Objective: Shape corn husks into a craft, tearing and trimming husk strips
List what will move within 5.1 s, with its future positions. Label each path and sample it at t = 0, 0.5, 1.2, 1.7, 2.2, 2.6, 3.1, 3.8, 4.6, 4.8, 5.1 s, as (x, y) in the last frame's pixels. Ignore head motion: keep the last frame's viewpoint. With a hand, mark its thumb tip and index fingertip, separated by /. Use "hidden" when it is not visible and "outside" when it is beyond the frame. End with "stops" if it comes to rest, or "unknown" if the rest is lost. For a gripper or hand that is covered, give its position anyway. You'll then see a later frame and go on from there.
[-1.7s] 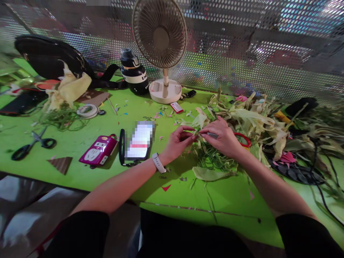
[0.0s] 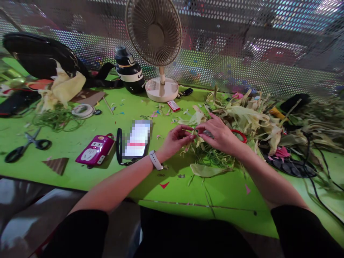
knotted pale corn husk strip: (195, 133) (194, 132) (195, 133) (194, 133) (195, 139) (195, 137) (203, 151) (193, 130) (191, 128) (193, 129) (192, 126)
left hand: (196, 137)/(192, 131) (195, 137)/(191, 131) (196, 138)/(192, 133) (197, 139)/(193, 130) (199, 145)/(194, 132) (197, 143)/(196, 140) (201, 156)/(202, 152) (189, 129)/(190, 128) (191, 127)/(190, 131) (194, 131)/(194, 133) (191, 126)/(191, 131)
right hand: (200, 134)/(195, 130) (200, 134)/(194, 131) (199, 133)/(196, 124) (197, 133)/(197, 129) (195, 136)/(196, 138) (194, 131)/(196, 134) (195, 125)/(198, 127) (193, 128)/(198, 135) (194, 128)/(196, 135) (194, 127)/(196, 134) (197, 124)/(200, 130)

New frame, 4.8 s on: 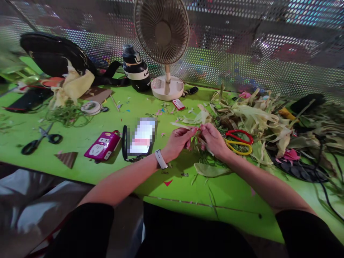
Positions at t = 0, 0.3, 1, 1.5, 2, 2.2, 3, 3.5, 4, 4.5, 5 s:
knotted pale corn husk strip: (198, 128) (197, 125) (199, 131) (198, 130) (198, 127) (197, 126) (197, 129) (198, 131) (201, 137) (203, 137) (200, 132)
left hand: (199, 130)/(199, 132) (196, 125)/(196, 129) (202, 134)/(197, 136) (202, 135)/(197, 136) (197, 131)/(196, 131) (194, 127)/(193, 129) (202, 136)/(196, 139) (203, 140)/(201, 143) (206, 145)/(201, 148) (207, 147)/(206, 150) (200, 134)/(202, 138)

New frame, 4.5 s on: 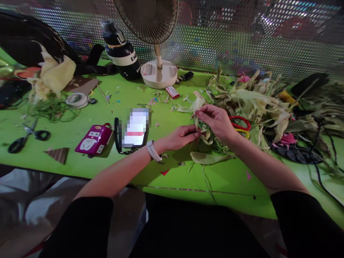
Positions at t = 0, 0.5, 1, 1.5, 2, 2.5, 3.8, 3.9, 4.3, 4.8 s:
knotted pale corn husk strip: (197, 125) (195, 121) (195, 123) (192, 121) (193, 119) (190, 112) (196, 129) (197, 132) (192, 125) (191, 116)
left hand: (202, 136)/(201, 139) (194, 123)/(196, 127) (199, 128)/(194, 133) (194, 118)/(189, 123) (195, 118)/(190, 123) (189, 112)/(185, 116) (201, 136)/(197, 139) (202, 137)/(197, 140) (204, 139)/(198, 143) (188, 114)/(190, 113)
right hand: (195, 113)/(195, 116) (193, 116)/(199, 124) (195, 113)/(201, 120) (193, 125)/(197, 128) (194, 119)/(198, 123) (197, 114)/(197, 118) (192, 121)/(195, 130) (190, 123)/(190, 128) (189, 122)/(190, 124) (196, 117)/(199, 124)

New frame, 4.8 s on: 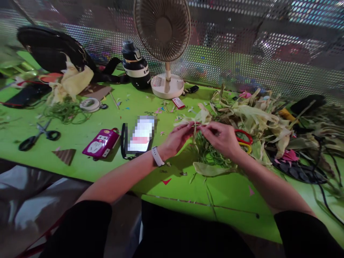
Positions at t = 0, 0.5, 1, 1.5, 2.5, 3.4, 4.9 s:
left hand: (194, 125)/(195, 124) (195, 125)/(195, 126) (193, 122)/(192, 123) (195, 125)/(193, 125) (202, 133)/(198, 133) (197, 134)/(200, 136) (196, 127)/(194, 124)
right hand: (201, 128)/(204, 135) (192, 139)/(195, 145) (193, 137)/(198, 142) (201, 132)/(204, 137) (204, 124)/(201, 124) (204, 125)/(204, 131) (188, 137)/(189, 139)

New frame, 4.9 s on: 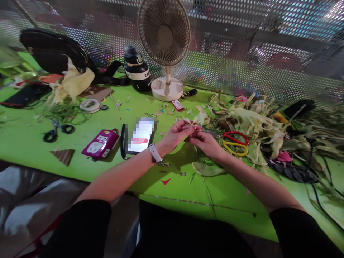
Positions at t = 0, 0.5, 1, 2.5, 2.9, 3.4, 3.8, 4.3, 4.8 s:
knotted pale corn husk strip: (194, 126) (194, 127) (194, 130) (194, 133) (194, 134) (192, 133) (197, 128) (198, 125) (199, 130)
left hand: (195, 128)/(193, 125) (194, 126)/(192, 126) (196, 130)/(194, 129) (194, 132)/(194, 126) (195, 130)/(192, 128) (193, 129)/(190, 127) (198, 135)/(196, 135) (198, 133)/(195, 130) (197, 137)/(195, 132)
right hand: (188, 138)/(189, 140) (197, 131)/(196, 133) (195, 130)/(198, 132) (195, 129)/(198, 131) (195, 129)/(199, 129) (196, 139)/(192, 136) (199, 130)/(200, 132) (198, 127)/(200, 128) (201, 124)/(198, 130)

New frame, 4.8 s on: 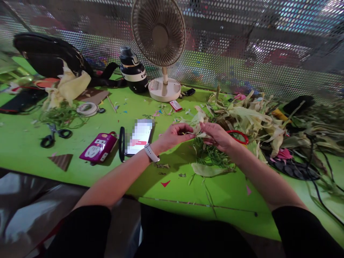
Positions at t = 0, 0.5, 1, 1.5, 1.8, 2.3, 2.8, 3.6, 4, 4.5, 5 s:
knotted pale corn husk strip: (198, 130) (196, 128) (195, 127) (195, 128) (194, 129) (191, 128) (195, 130) (197, 131) (196, 129) (196, 127) (194, 129)
left hand: (196, 138)/(193, 132) (193, 132)/(191, 130) (193, 128)/(190, 125) (192, 128)/(191, 126) (193, 129)/(190, 127) (191, 125)/(188, 127) (195, 129)/(192, 131) (198, 136)/(197, 137) (193, 131)/(193, 131) (194, 131)/(187, 128) (190, 125)/(188, 127)
right hand: (199, 124)/(197, 130) (195, 128)/(195, 126) (196, 128)/(197, 126) (198, 129)/(200, 130) (195, 140)/(191, 143) (197, 134)/(195, 132) (197, 130)/(198, 132) (198, 128)/(200, 129) (199, 125)/(202, 117) (205, 128)/(202, 124) (198, 130)/(202, 135)

